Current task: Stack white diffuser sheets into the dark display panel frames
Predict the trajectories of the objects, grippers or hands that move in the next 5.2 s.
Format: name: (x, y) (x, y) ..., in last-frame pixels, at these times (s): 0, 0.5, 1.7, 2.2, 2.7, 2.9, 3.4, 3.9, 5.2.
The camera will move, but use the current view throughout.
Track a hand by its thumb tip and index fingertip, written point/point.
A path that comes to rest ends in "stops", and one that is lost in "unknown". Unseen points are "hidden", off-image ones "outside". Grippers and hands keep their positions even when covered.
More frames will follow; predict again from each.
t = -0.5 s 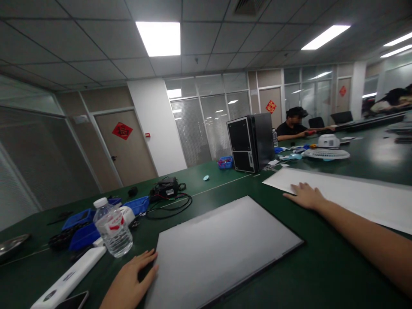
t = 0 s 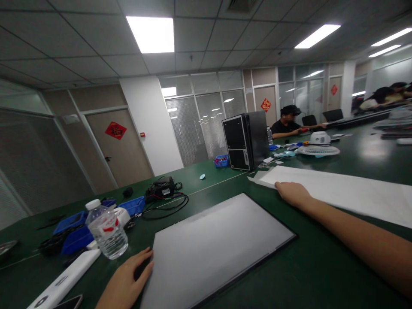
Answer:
translucent diffuser sheet: (335, 191) (230, 230) (216, 247) (216, 247) hidden hidden hidden hidden hidden
translucent diffuser sheet: hidden (331, 194) (331, 194) (310, 195) (233, 238) (222, 245) (207, 251) (162, 268) (162, 268)
opaque white sheet: hidden hidden hidden (322, 196) (322, 196) (322, 196) (322, 196) (322, 196) (238, 232)
left hand: (152, 263)/(153, 252) (151, 266)/(154, 249) (157, 267)/(159, 248) (157, 269)/(159, 249) (154, 269)/(157, 249) (154, 269)/(156, 249) (154, 271)/(155, 249) (154, 272)/(154, 248) (158, 270)/(159, 248)
right hand: (278, 188)/(278, 191) (227, 264)/(216, 252) (277, 188)/(284, 187) (264, 194)/(267, 193) (218, 283)/(216, 261) (207, 297)/(205, 270) outside/(193, 274) (269, 190)/(270, 180) (237, 229)/(235, 230)

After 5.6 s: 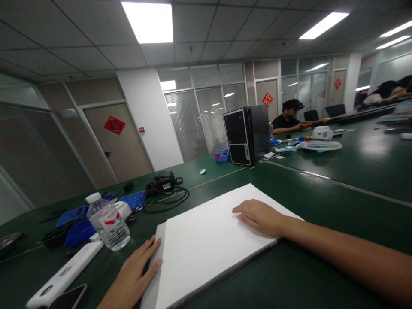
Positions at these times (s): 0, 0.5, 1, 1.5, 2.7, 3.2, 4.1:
opaque white sheet: (222, 237) (214, 241) (213, 241) (214, 241) (213, 243) (214, 236) (210, 232)
left hand: (158, 260)/(159, 240) (157, 260)/(159, 241) (157, 260)/(159, 241) (157, 262)/(158, 241) (152, 257)/(155, 249) (142, 266)/(155, 245) (147, 258)/(153, 242)
right hand: (241, 217)/(233, 214) (240, 231)/(231, 226) (243, 223)/(233, 218) (261, 197)/(260, 192) (257, 197)/(257, 199) (264, 195)/(252, 186) (260, 188)/(255, 188)

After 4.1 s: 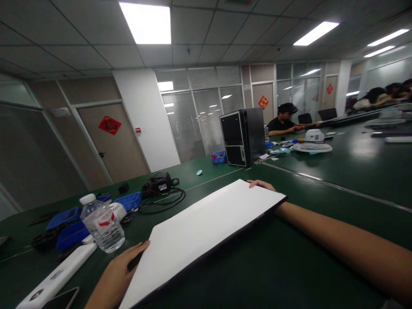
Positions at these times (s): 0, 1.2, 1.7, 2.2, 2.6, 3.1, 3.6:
dark display panel frame: (206, 236) (199, 222) (233, 213) (274, 203) (311, 193) (223, 238) (216, 233)
opaque white sheet: (205, 231) (198, 214) (245, 198) (287, 183) (318, 173) (324, 172) (324, 172)
left hand: (143, 258)/(148, 242) (130, 256)/(138, 241) (130, 253)/(133, 242) (130, 256)/(134, 245) (134, 256)/(137, 246) (137, 248)/(142, 242) (150, 264)/(157, 246)
right hand: (253, 189)/(249, 189) (245, 201)/(237, 199) unknown

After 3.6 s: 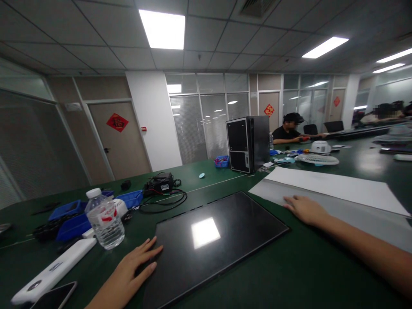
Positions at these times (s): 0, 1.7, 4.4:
translucent diffuser sheet: (335, 215) (215, 229) hidden
opaque white sheet: (335, 186) (335, 186) (212, 220)
left hand: (153, 263)/(160, 245) (152, 251)/(153, 239) (156, 233)/(156, 226)

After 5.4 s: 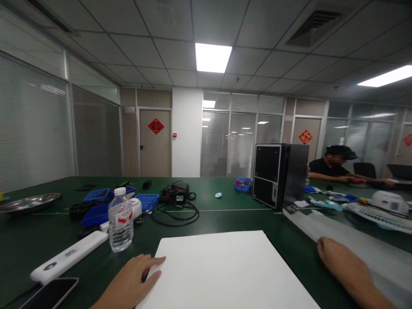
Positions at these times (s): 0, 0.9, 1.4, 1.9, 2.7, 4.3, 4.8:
dark display panel frame: hidden hidden hidden hidden hidden (227, 278) (231, 268)
translucent diffuser sheet: hidden (363, 249) (363, 249) (363, 259) (270, 269) (229, 273) (235, 263)
translucent diffuser sheet: (357, 253) (229, 271) (227, 272) (227, 272) hidden hidden hidden
opaque white sheet: (224, 272) (224, 272) (224, 272) (224, 272) (224, 272) (227, 275) (232, 265)
right hand: (314, 244)/(316, 251) (267, 271)/(265, 276) (295, 245)/(289, 237) (321, 250)/(319, 253) (269, 267)/(263, 264) (284, 250)/(276, 244) unknown

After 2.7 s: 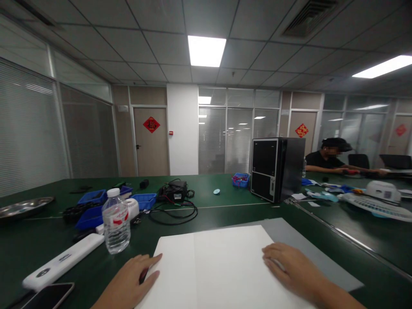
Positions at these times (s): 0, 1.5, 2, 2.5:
dark display panel frame: hidden (225, 275) (230, 264) (223, 263)
translucent diffuser sheet: (267, 266) (225, 273) (231, 261) (224, 259)
opaque white sheet: (222, 270) (225, 272) (230, 261) (223, 258)
left hand: (157, 270)/(161, 257) (154, 279)/(161, 256) (155, 272)/(160, 255) (154, 266)/(162, 252)
right hand: (267, 262)/(261, 260) (282, 244)/(273, 238) unknown

